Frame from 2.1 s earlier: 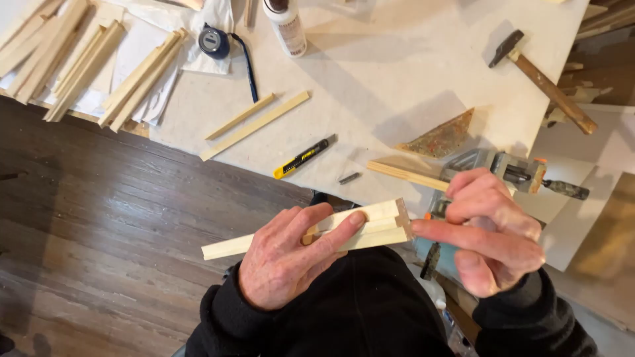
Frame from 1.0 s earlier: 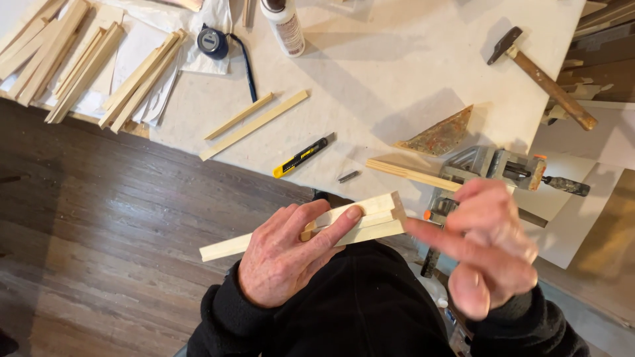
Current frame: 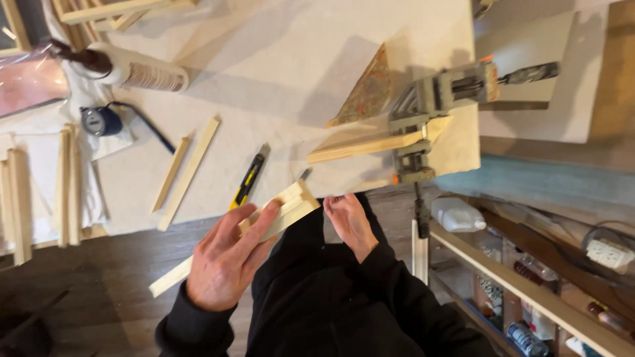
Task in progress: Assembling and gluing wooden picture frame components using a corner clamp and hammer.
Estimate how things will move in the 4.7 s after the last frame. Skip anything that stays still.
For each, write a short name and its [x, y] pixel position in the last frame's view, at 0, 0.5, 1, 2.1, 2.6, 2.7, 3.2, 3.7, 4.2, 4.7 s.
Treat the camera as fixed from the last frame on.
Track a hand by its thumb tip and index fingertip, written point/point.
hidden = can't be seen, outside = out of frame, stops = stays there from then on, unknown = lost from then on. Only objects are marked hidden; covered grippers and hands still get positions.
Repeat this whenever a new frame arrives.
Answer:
long wooden frame strip: [243, 243] [246, 189] [300, 176] [377, 140] [379, 139] [383, 115] [419, 39] [420, 40] [419, 36] [416, 35]
short wooden frame strip: [276, 205] [319, 205] [369, 188] [425, 166] [421, 161] [414, 162] [370, 149] [372, 139] [364, 137] [364, 137]
left hand: [272, 240]/[274, 205] [298, 212]/[319, 204] [350, 197]/[369, 180] [428, 173]/[452, 150] [436, 172]/[457, 150] [420, 176]/[446, 156] [367, 151]/[369, 139] [386, 151]/[379, 136] [447, 193]/[444, 178] [425, 166]/[418, 147]
right hand: [335, 208]/[335, 192] [373, 181]/[373, 153] outside [393, 139]/[371, 128] [385, 138]/[364, 124] [396, 118]/[376, 100] [422, 34]/[431, 23] [421, 44]/[432, 33] [416, 41]/[427, 18] [415, 40]/[424, 14]

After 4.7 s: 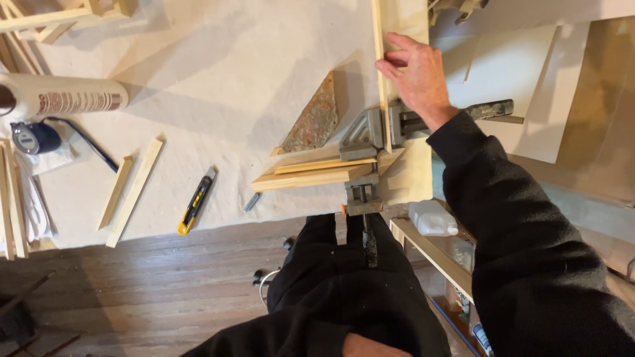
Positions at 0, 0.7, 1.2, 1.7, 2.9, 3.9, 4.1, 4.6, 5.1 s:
long wooden frame strip: [380, 60] [365, 67] [370, 63] [369, 61] [386, 60] stops
short wooden frame strip: [325, 166] [325, 166] [325, 166] [325, 166] [322, 162] [345, 152] stops
paint-stained triangular plate: [315, 121] [310, 119] [352, 127] [354, 126] [346, 137] [365, 115] stops
thick wooden spacer block: [320, 178] [320, 178] [320, 178] [320, 178] [325, 167] [353, 157] [354, 153] [342, 158] [344, 159]
black clamp screw handle: [371, 248] [371, 248] [371, 248] [371, 248] [371, 248] [372, 229] stops
left hand: [366, 217]/[362, 195] [301, 133]/[290, 103] [339, 132]/[344, 100] [346, 128]/[351, 97] [288, 179]/[299, 156] [325, 181]/[346, 164] [335, 175]/[355, 161] [293, 149]/[299, 135] [293, 155]/[302, 149]
right hand: [378, 66]/[388, 38] [369, 77]/[380, 35] [371, 73]/[381, 36] [374, 68]/[382, 34] [372, 142]/[334, 109] [366, 242]/[379, 221] [362, 242]/[376, 223] [386, 173]/[407, 160] [382, 160]/[398, 149]

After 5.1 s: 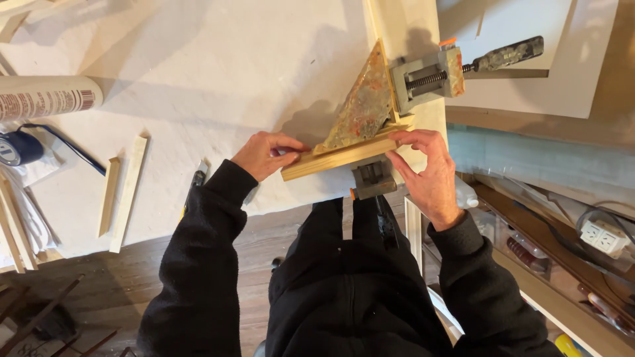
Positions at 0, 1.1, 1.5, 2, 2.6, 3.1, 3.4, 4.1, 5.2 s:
short wooden frame strip: [349, 146] [351, 144] [352, 144] [353, 143] [350, 141] [351, 139] [350, 140] [335, 170] [328, 173]
paint-stained triangular plate: [364, 106] [372, 102] [371, 98] [369, 96] [374, 95] [373, 93] [372, 94] [377, 114] [368, 125]
thick wooden spacer block: [347, 156] [354, 153] [355, 152] [356, 151] [354, 149] [354, 147] [354, 148] [355, 174] [350, 179]
black clamp screw handle: [387, 229] [386, 234] [384, 235] [390, 233] [386, 235] [387, 233] [388, 232] [393, 244] [393, 244]
left hand: [295, 156]/[304, 148] [367, 170]/[382, 152] [371, 165]/[382, 153] [374, 163]/[382, 150] [374, 161]/[382, 149] [377, 159]/[383, 147] [375, 161]/[382, 148] [395, 182]/[402, 144] [393, 182]/[395, 157]
right hand: [389, 152]/[405, 138] [376, 243]/[394, 222] [385, 241]/[385, 226] [379, 242]/[397, 227] [394, 232]/[373, 239] [390, 236]/[382, 226] [396, 233]/[379, 226] [427, 77]/[429, 55] [431, 71]/[433, 35]

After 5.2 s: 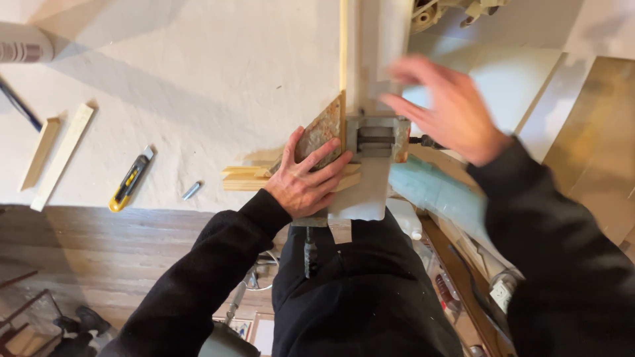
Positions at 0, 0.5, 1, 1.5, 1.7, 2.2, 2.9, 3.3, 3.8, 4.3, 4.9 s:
short wooden frame strip: [268, 172] [269, 170] [270, 170] [269, 170] [269, 171] [269, 171] [270, 170] [268, 155] [334, 150] [327, 150] [292, 155]
paint-stained triangular plate: [322, 134] [324, 129] [327, 131] [325, 131] [326, 132] [323, 130] [323, 128] [330, 109] [336, 101] [328, 101] [321, 126]
thick wooden spacer block: [290, 182] [291, 181] [293, 181] [293, 180] [293, 181] [292, 181] [294, 178] [298, 163] [332, 162] [324, 159] [281, 162]
black clamp screw handle: [310, 259] [310, 259] [310, 259] [310, 259] [310, 259] [310, 259] [310, 259] [310, 259] [309, 236] hidden hidden
black clamp screw handle: [433, 142] [449, 139] [447, 143] [447, 145] [446, 145] [445, 142] [442, 140] [447, 135] stops
left hand: [330, 196]/[337, 173] [331, 192]/[339, 171] [335, 193]/[341, 172] [333, 192]/[338, 173] [333, 195]/[340, 172] [331, 193]/[336, 172] [332, 191]/[336, 173] [338, 181]/[338, 157] [329, 173]/[340, 147] [320, 171]/[339, 148] [234, 146]/[247, 140]
right hand: [389, 103]/[399, 69] [454, 140]/[451, 139] [457, 155]/[456, 135] [453, 160]/[460, 139] [454, 154]/[454, 131] [449, 143]/[448, 144] [430, 145]/[445, 145] [429, 138]/[457, 110] [311, 233]/[297, 243] [281, 188]/[347, 174] [285, 181]/[342, 164]

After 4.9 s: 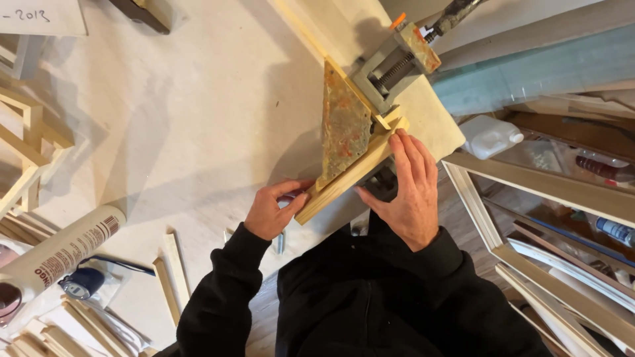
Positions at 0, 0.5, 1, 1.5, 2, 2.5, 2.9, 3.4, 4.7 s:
short wooden frame strip: [352, 164] [347, 167] [345, 167] [344, 169] [335, 168] [337, 172] [336, 173] [336, 170] [324, 171]
thick wooden spacer block: [349, 177] [338, 183] [337, 184] [337, 184] [324, 187] [325, 191] [327, 189] stops
black clamp screw handle: hidden hidden hidden [422, 219] hidden hidden hidden hidden [403, 225]
left hand: [304, 195]/[310, 182] [307, 192]/[313, 179] [310, 191]/[313, 180] [307, 194]/[312, 176] [292, 198]/[294, 181] [295, 198]/[301, 181] [296, 196]/[296, 176] [295, 194]/[295, 178] [289, 197]/[289, 179]
right hand: [362, 189]/[395, 134] [365, 186]/[378, 147] [364, 188]/[378, 148] [434, 211]/[445, 189] [380, 144]/[392, 128] [377, 142]/[386, 130] [375, 142]/[385, 130] [378, 140]/[389, 130] [408, 237]/[416, 220]

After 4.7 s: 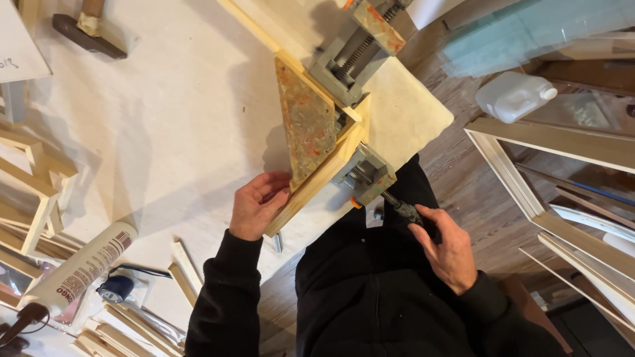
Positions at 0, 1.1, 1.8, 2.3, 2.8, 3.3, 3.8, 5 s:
black clamp screw handle: [409, 213] hidden [418, 209] hidden hidden hidden [429, 213] [429, 213]
right hand: [413, 226]/[422, 207] [360, 175]/[362, 155] [417, 219]/[426, 200] [368, 205]/[345, 182] [364, 175]/[335, 157] [363, 178]/[335, 156] [289, 256]/[296, 243] [289, 231]/[289, 211]

